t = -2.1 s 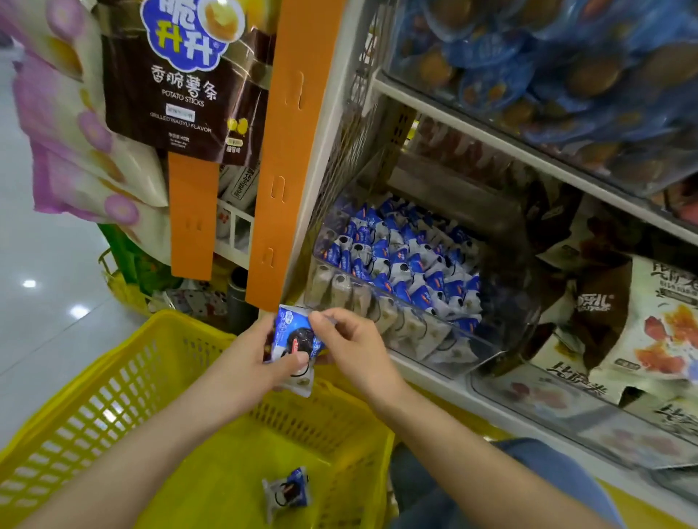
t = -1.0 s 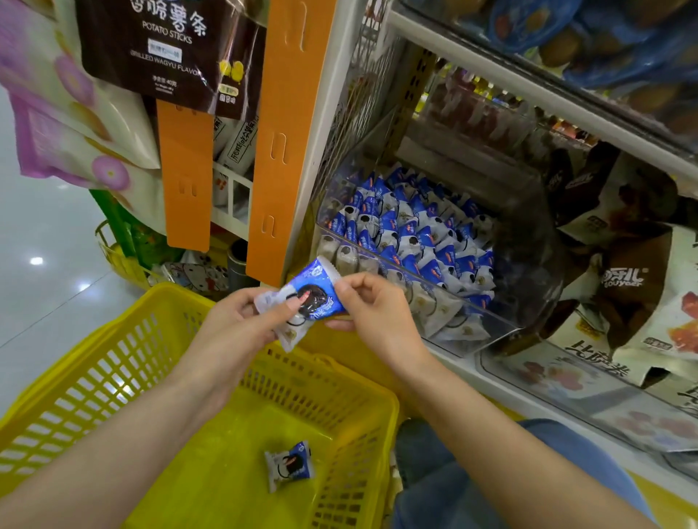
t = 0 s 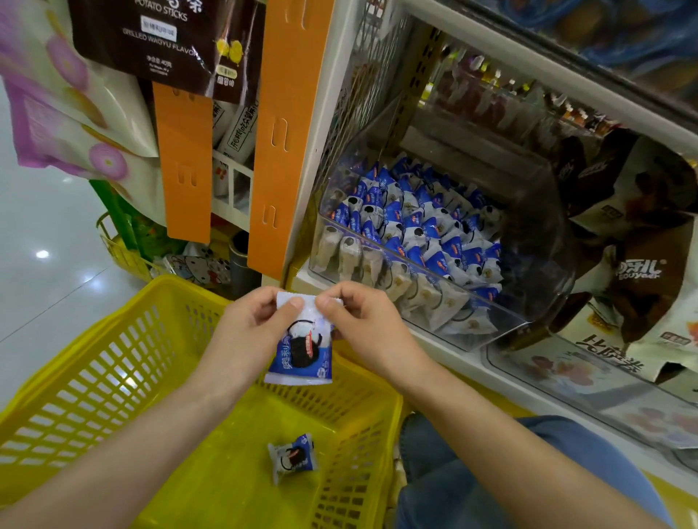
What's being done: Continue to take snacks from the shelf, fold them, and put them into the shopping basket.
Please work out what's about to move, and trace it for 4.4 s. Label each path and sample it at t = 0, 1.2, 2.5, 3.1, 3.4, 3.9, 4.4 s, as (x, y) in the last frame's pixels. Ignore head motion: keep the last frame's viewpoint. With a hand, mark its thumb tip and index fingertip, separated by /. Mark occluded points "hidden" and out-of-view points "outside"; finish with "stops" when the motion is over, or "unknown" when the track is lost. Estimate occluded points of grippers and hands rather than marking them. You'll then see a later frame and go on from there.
blue and white cookie packet: (301, 342) (292, 299) (303, 309) (312, 317) (294, 333) (312, 288) (303, 294)
left hand: (300, 296)/(309, 304) (288, 291)/(298, 279) (286, 292)/(307, 302) (297, 279)/(312, 293) (291, 281)/(292, 308) (309, 300)/(301, 288) (279, 276)/(285, 284)
right hand: (314, 297)/(312, 309) (313, 294)/(312, 273) (306, 295)/(310, 290) (287, 322)/(312, 283) (306, 300)/(305, 304) (342, 273)/(339, 276) (293, 321)/(306, 284)

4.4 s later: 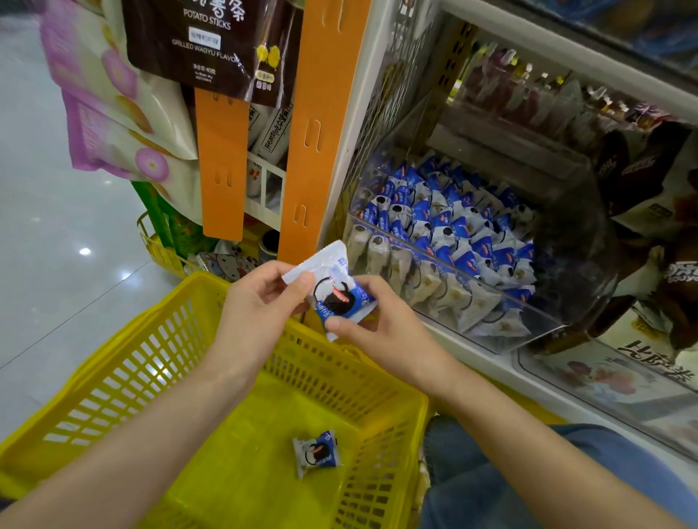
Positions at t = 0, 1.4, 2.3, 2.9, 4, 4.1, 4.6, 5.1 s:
blue and white cookie packet: (333, 291) (364, 271) (401, 174) (353, 167) (366, 176) (364, 174) (389, 195) (459, 139)
blue and white cookie packet: hidden hidden hidden hidden (465, 154) (456, 179) (448, 205) (440, 232)
left hand: (310, 274)/(316, 282) (351, 223)/(361, 242) (385, 170)/(383, 146) (356, 173)/(347, 153) (358, 180)/(363, 162) (356, 179)/(359, 159) (383, 196)/(380, 182) (417, 232)/(418, 238)
right hand: (323, 318)/(335, 282) (357, 285)/(358, 259) (423, 179)/(417, 162) (434, 137)/(437, 144) (472, 139)/(474, 141) (466, 161)/(464, 165) (423, 169)/(399, 186) (459, 127)/(470, 135)

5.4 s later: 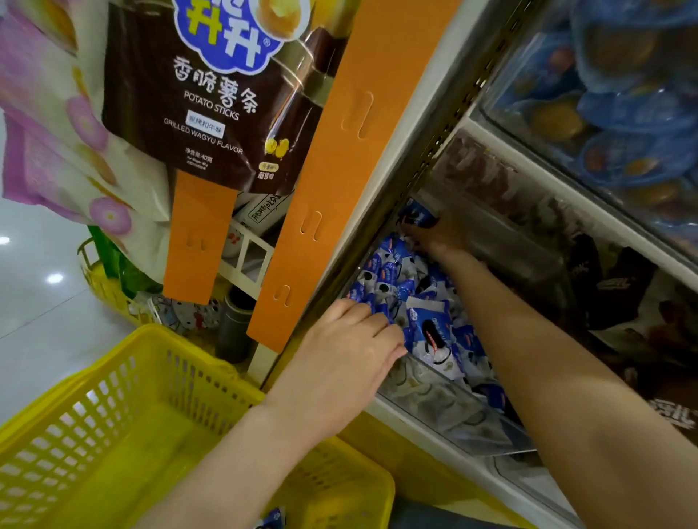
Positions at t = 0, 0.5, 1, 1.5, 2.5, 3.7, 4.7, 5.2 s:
blue and white cookie packet: (417, 218) (408, 231) (407, 225) (413, 235) hidden hidden hidden hidden
blue and white cookie packet: (433, 336) (433, 336) (433, 336) (433, 336) (442, 314) (327, 442) (322, 387) (310, 440)
left hand: (406, 351)/(399, 358) (409, 342)/(404, 354) (412, 343)/(408, 357) (409, 343)/(405, 357) (399, 350)/(412, 321) (328, 372)/(334, 414) (288, 351)/(314, 363) (325, 382)/(327, 417)
right hand: (401, 222)/(420, 220) (401, 240)/(417, 241) (400, 226)/(411, 238) (415, 255)/(419, 254) (419, 302)/(457, 260) (331, 386)/(331, 386) (325, 408)/(319, 388) (322, 399)/(325, 401)

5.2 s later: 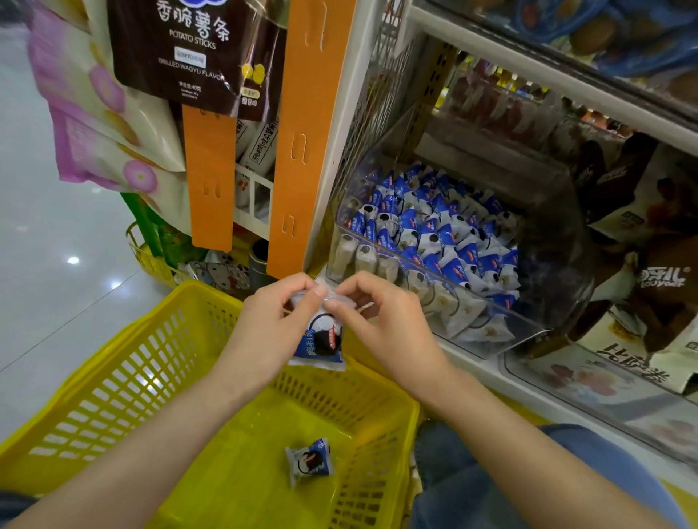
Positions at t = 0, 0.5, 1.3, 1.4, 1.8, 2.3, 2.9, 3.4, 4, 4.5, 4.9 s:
blue and white cookie packet: (320, 333) (340, 312) (326, 298) (328, 308) (323, 305) (315, 301) (329, 283) (334, 291) (330, 278) (324, 285) (379, 231)
left hand: (327, 283)/(330, 310) (338, 309)/(332, 290) (328, 294)/(341, 280) (336, 299)/(346, 290) (321, 293)/(328, 279) (338, 292)/(306, 257) (328, 292)/(335, 256) (315, 269)/(323, 276) (328, 259)/(342, 252) (314, 234)/(323, 259) (370, 234)/(373, 212)
right hand: (326, 297)/(329, 301) (355, 278)/(355, 285) (331, 305)/(337, 272) (335, 301)/(333, 274) (344, 288)/(328, 275) (334, 291)/(322, 276) (332, 297)/(326, 277) (321, 293)/(321, 282) (319, 302)/(343, 242) (332, 291)/(330, 278) (385, 229)/(378, 236)

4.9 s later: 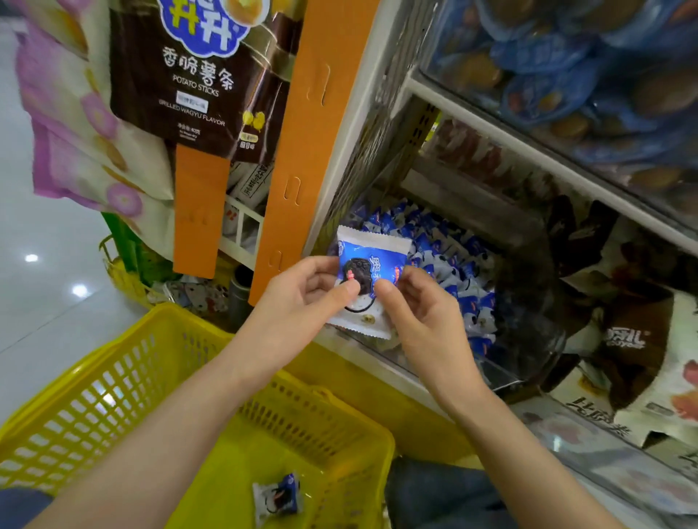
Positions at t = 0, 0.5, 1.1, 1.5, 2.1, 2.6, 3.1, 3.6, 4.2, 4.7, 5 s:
blue and white cookie packet: (368, 281) (351, 241) (334, 230) (345, 242) (378, 256) (438, 196) (409, 206) (394, 205) hidden hidden hidden
blue and white cookie packet: hidden hidden (402, 205) (425, 208) (428, 250) (430, 285) (430, 285) (430, 285) (430, 285) (426, 285) (391, 253)
left hand: (358, 281)/(361, 258) (345, 241)/(345, 224) (332, 230)/(332, 215) (340, 242)/(343, 229) (367, 257)/(365, 232) (390, 283)/(388, 293) (391, 284)/(383, 302) (391, 284)/(381, 303) (378, 298)/(371, 303) (364, 307)/(375, 289) (349, 288)/(350, 267)
right hand: (373, 280)/(366, 283) (426, 200)/(421, 212) (413, 211)/(415, 220) (441, 188)/(437, 201) (379, 261)/(369, 258) (435, 194)/(440, 193) (409, 211)/(417, 216) (392, 205)/(396, 215) (423, 232)/(423, 223) (411, 295)/(438, 261) (374, 258)/(394, 232)

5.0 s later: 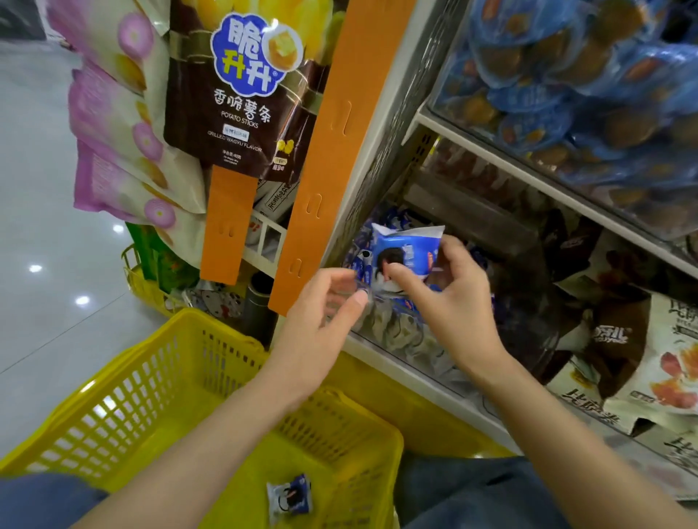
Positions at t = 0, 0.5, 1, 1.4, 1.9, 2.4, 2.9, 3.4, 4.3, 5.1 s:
blue and white cookie packet: (404, 260) (319, 353) (311, 391) (318, 360) (318, 353) (306, 391) (314, 401) (312, 357) (317, 383) (314, 343)
left hand: (368, 289)/(367, 272) (310, 317)/(317, 325) (313, 341)/(320, 354) (319, 367)/(314, 347) (284, 327)/(297, 328) (309, 349)/(313, 366) (310, 347)/(316, 361) (315, 354)/(304, 337) (306, 339)/(311, 350) (281, 329)/(293, 350)
right hand: (388, 264)/(405, 241) (332, 321)/(326, 326) (316, 351)/(317, 353) (337, 332)/(337, 339) (317, 365)/(318, 345) (304, 359)/(306, 360) (314, 358)/(324, 361) (338, 337)/(338, 333) (317, 341)/(319, 353) (331, 335)/(330, 337)

